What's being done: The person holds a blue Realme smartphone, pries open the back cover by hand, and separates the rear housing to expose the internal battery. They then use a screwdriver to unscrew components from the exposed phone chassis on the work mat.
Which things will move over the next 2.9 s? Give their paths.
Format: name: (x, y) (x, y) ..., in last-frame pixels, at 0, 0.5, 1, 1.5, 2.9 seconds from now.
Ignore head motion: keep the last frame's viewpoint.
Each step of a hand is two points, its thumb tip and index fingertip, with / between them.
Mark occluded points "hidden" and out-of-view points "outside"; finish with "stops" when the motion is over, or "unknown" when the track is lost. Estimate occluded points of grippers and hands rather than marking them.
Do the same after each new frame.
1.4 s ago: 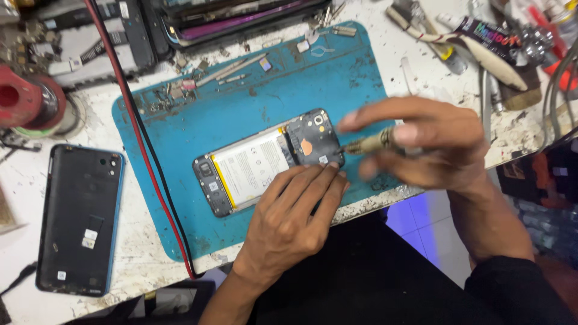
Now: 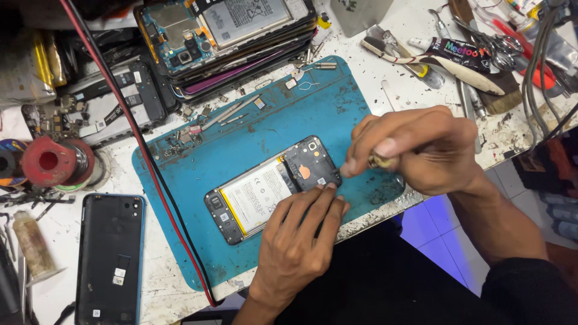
small screwdriver with worn beige handle: (376, 162) (368, 164) stops
left hand: (342, 210)/(336, 197) (335, 217)/(336, 196) (339, 213)/(335, 196) (315, 214)/(318, 188) (323, 202)/(314, 192)
right hand: (383, 150)/(374, 151) (377, 169)/(374, 162) (387, 154)/(381, 151) (375, 161)/(375, 157) (367, 159)/(374, 148)

